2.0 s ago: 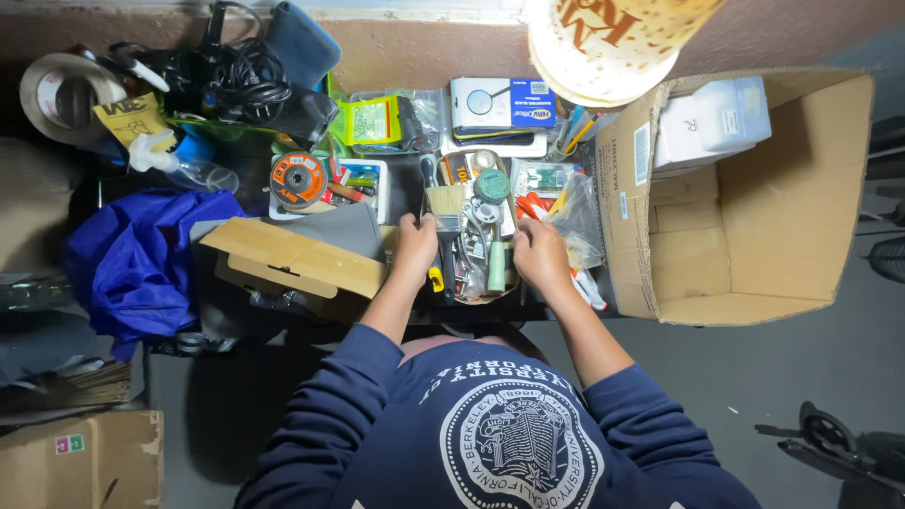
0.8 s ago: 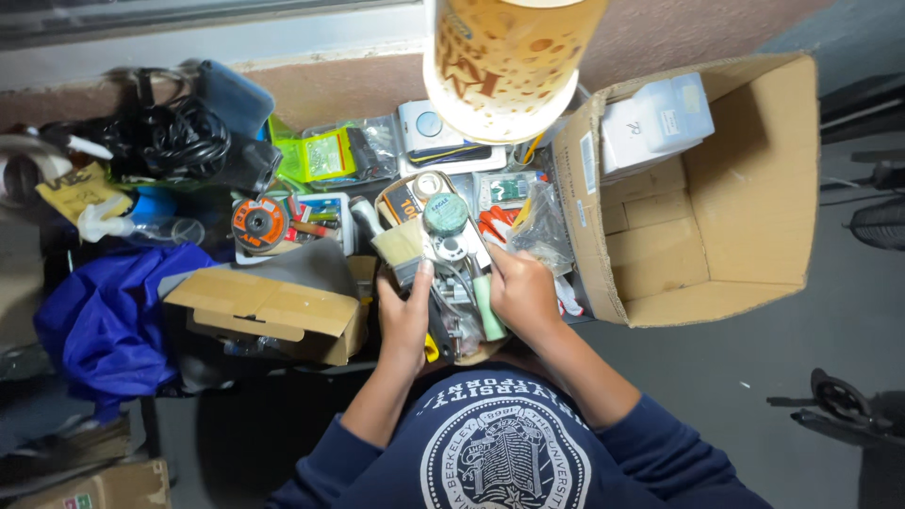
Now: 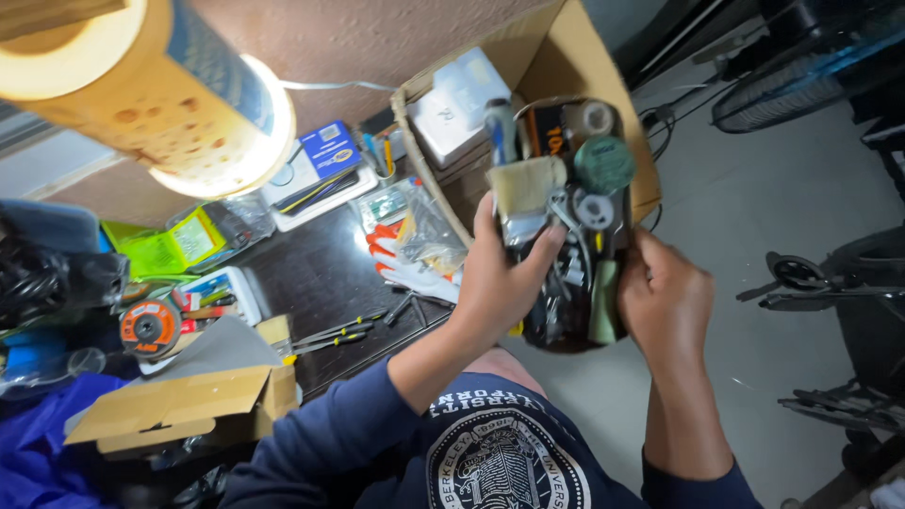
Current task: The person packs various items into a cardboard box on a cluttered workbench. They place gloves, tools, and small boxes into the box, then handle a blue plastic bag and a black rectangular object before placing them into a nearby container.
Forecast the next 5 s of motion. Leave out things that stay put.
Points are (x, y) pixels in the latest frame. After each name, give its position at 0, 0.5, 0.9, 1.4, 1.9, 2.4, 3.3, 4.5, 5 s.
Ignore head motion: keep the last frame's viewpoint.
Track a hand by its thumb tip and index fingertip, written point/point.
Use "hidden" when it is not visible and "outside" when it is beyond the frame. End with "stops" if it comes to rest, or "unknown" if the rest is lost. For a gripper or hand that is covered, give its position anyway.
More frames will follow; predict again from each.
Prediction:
small tray of assorted tools: (568, 219) (594, 146) (566, 156) (554, 149) (542, 144) (552, 140) (553, 145) (547, 132) (535, 166)
left hand: (568, 225)/(497, 181) (616, 143)/(537, 130) (572, 161)/(516, 155) (552, 157)/(505, 157) (549, 145)/(495, 163) (558, 151)/(504, 167) (557, 179)/(532, 177) (560, 242)/(531, 191) (422, 310)/(424, 294)
right hand: (634, 253)/(620, 225) (660, 158)/(648, 136) (626, 156)/(611, 140) (611, 141)/(599, 132) (585, 153)/(577, 132) (639, 189)/(650, 179) (666, 184)/(682, 160) (530, 156)/(538, 125) (429, 296)/(416, 293)

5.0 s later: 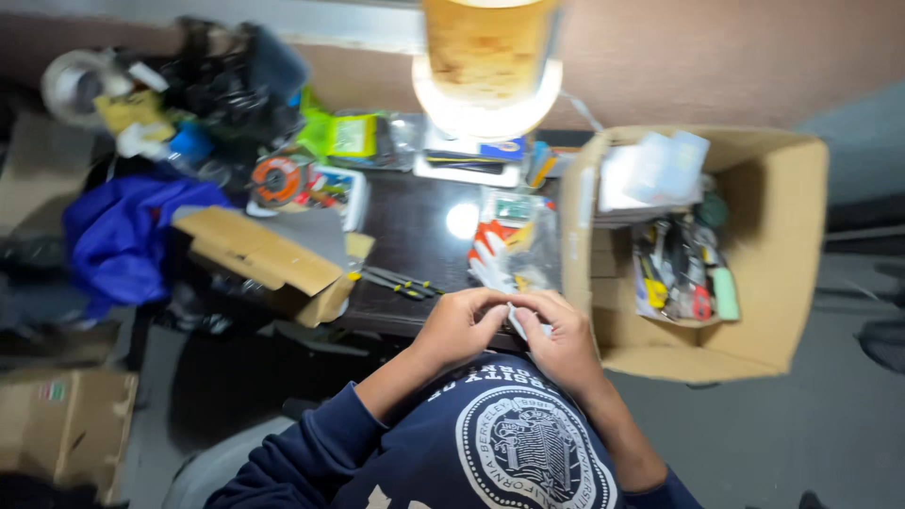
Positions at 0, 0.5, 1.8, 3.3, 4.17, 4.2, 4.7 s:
small brown cardboard box: (266, 262) (266, 262) (553, 324) (753, 231) (754, 244) stops
left hand: (506, 311)/(515, 300) (253, 288)/(256, 283) (444, 270)/(463, 223) (769, 261)/(699, 226) (455, 291)/(456, 283) (448, 293)/(449, 285) (404, 311)/(406, 301)
right hand: (521, 304)/(514, 295) (326, 335)/(319, 254) (581, 454)/(636, 375) (735, 318)/(819, 285) (566, 314)/(563, 306) (538, 314)/(536, 305) (487, 305)/(486, 303)

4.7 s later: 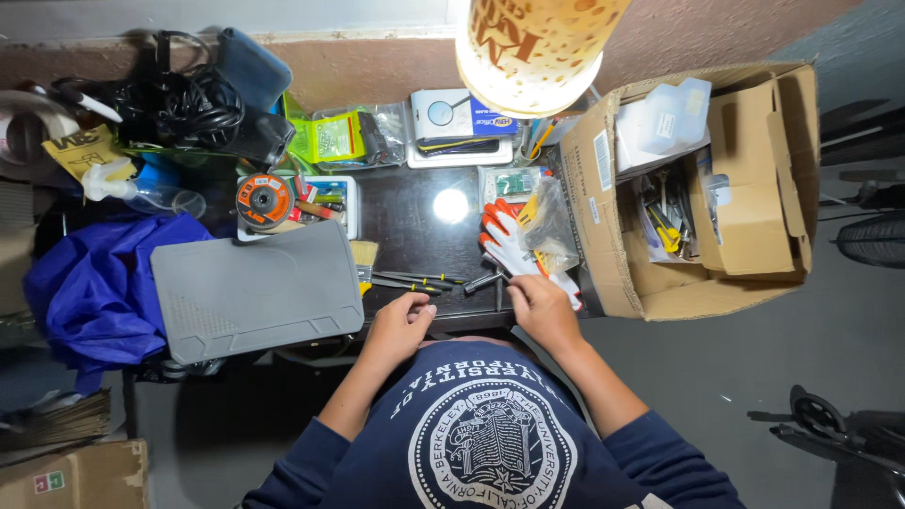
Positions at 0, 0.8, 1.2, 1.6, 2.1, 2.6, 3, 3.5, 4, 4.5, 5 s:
bunch of yellow-and-black handled files: (413, 281) (404, 283) (431, 272) (638, 289) (731, 275) (693, 224) (678, 205) (677, 215) (689, 234) (692, 226) (674, 217)
left hand: (431, 310)/(428, 299) (413, 332)/(406, 315) (433, 321)/(426, 308) (504, 311)/(501, 297) (564, 320)/(565, 310) (681, 232)/(657, 224) (651, 203)/(642, 211) (670, 200)/(649, 196) (668, 198)/(651, 197) (671, 203)/(661, 199) (705, 226)/(703, 211)
right hand: (512, 286)/(510, 284) (426, 283)/(426, 269) (444, 277)/(448, 276) (621, 311)/(602, 296) (702, 290)/(688, 272) (725, 211)/(701, 225) (714, 203)/(694, 213) (691, 253)/(691, 243) (707, 261)/(708, 251) (692, 254)/(691, 239) (680, 267)/(685, 249)

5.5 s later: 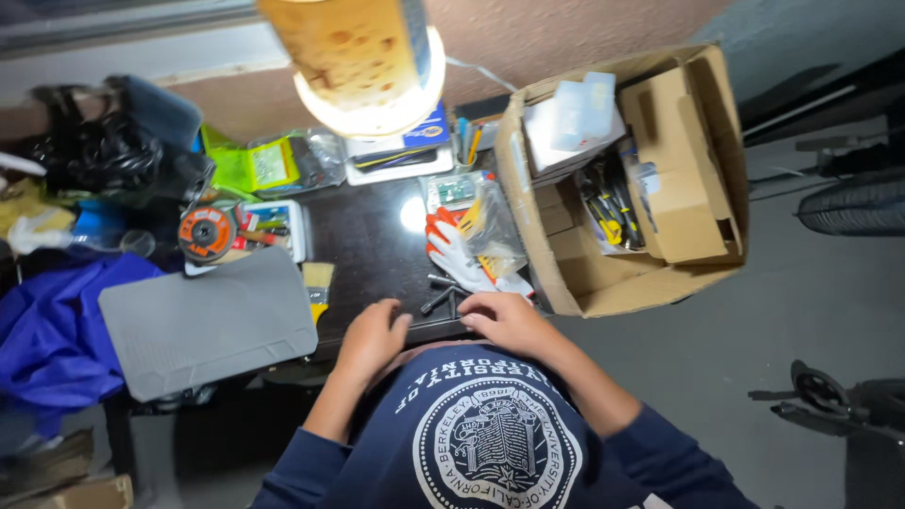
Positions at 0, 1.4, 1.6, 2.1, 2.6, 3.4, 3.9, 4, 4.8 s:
white and orange work gloves: (460, 254) (456, 234) (463, 247) (646, 240) (569, 217) (535, 224) (574, 264) stops
clear plastic bag with yellow label: (492, 229) (478, 218) (491, 226) (599, 212) (588, 201) (559, 222) (568, 217) stops
metal T-wrench and packaged tool bunch: (444, 296) (444, 296) (444, 296) (444, 296) (444, 296) (444, 296) (444, 296) (444, 296) (457, 273)
left hand: (407, 313)/(398, 303) (389, 358)/(385, 335) (402, 346)/(400, 324) (482, 316)/(484, 299) (506, 312)/(506, 296) (492, 314)/(491, 296) (447, 320)/(442, 303) (439, 317)/(435, 302) (417, 326)/(414, 310)
right hand: (471, 312)/(461, 302) (485, 261)/(494, 224) (486, 271)/(499, 234) (632, 261)/(654, 224) (569, 238)/(591, 219) (565, 243)/(562, 237) (535, 241)/(537, 207) (469, 275)/(464, 259) (455, 297)/(467, 246)

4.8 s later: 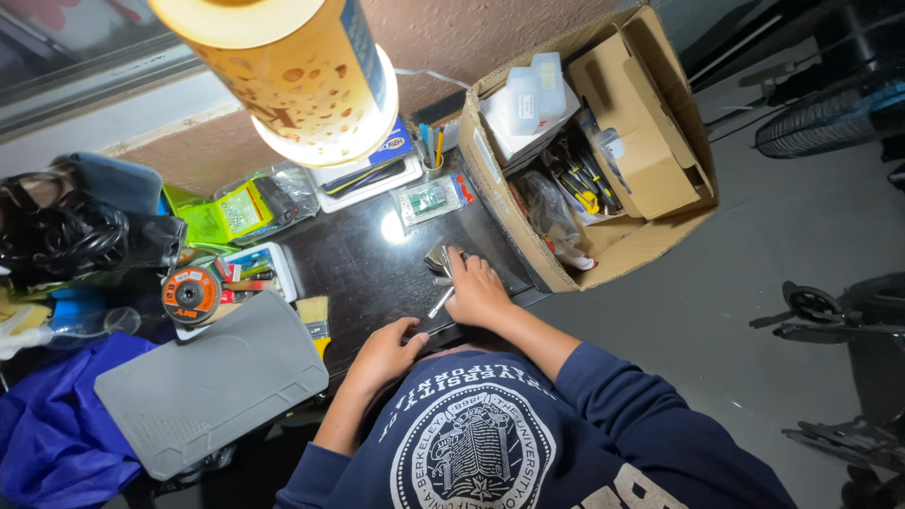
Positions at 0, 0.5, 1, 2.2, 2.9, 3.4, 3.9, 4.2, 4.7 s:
white and orange work gloves: (563, 243) (563, 243) (498, 216) (566, 238) (596, 259) (646, 131) (632, 153) (631, 153) (635, 146)
metal T-wrench and packaged tool bunch: (450, 276) (583, 260) (551, 190) (531, 196) (529, 196) (529, 227) (530, 252) (551, 244) (548, 219)
left hand: (423, 337)/(417, 322) (498, 295)/(496, 295) (559, 250)/(559, 258) (583, 271)/(587, 270) (585, 272)/(604, 257) (601, 160)/(616, 147) (596, 168)/(601, 160) (594, 170)/(600, 161) (605, 163)/(602, 160)
right hand: (453, 300)/(454, 247) (589, 273)/(586, 242) (566, 203)/(569, 201) (539, 215)/(548, 175) (538, 213)/(533, 188) (532, 222)/(533, 195) (508, 224)/(512, 215) (539, 232)/(532, 220) (599, 223)/(600, 198)

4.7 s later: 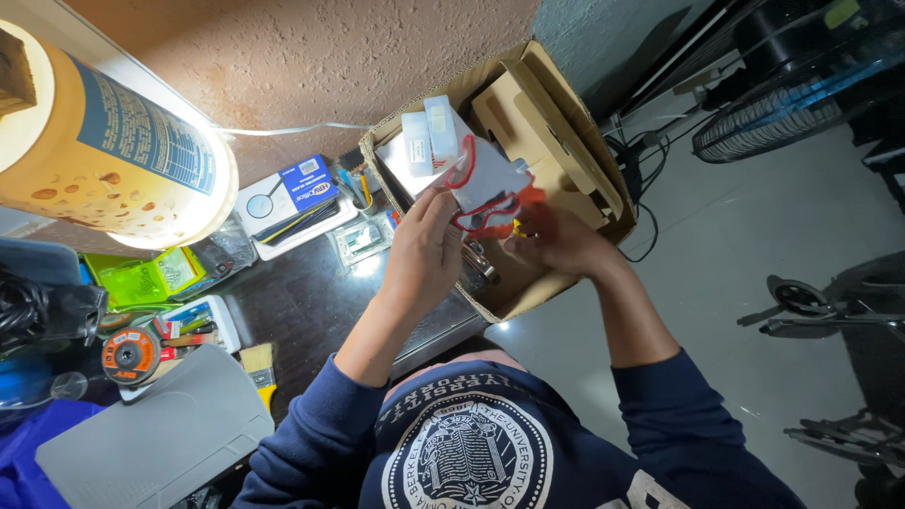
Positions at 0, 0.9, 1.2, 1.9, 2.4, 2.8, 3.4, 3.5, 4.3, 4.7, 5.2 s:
white and orange work gloves: (488, 191) (533, 216) (514, 287) (548, 268) (531, 268) stops
small blister pack with green card: (362, 240) (362, 240) (362, 240) (362, 240) (362, 240) (362, 240) (349, 254) (353, 259) (451, 260) (479, 224) (467, 231)
left hand: (460, 210)/(465, 206) (506, 208)/(510, 198) (489, 270)/(498, 220) (540, 295)/(518, 306) (546, 328)/(514, 316) (460, 330)/(462, 311) (352, 395)/(343, 375) (344, 399)/(336, 381) (400, 367)/(395, 349) (410, 364)/(403, 346) (410, 363)/(403, 347)
right hand: (506, 255)/(512, 228) (547, 252)/(544, 227) (559, 288)/(535, 269) (548, 287)/(546, 282) (523, 286)/(537, 285) (464, 276)/(458, 270) (368, 267)/(343, 242) (370, 278)/(351, 242) (461, 278)/(442, 242) (475, 231)/(485, 202) (442, 156)/(456, 127)

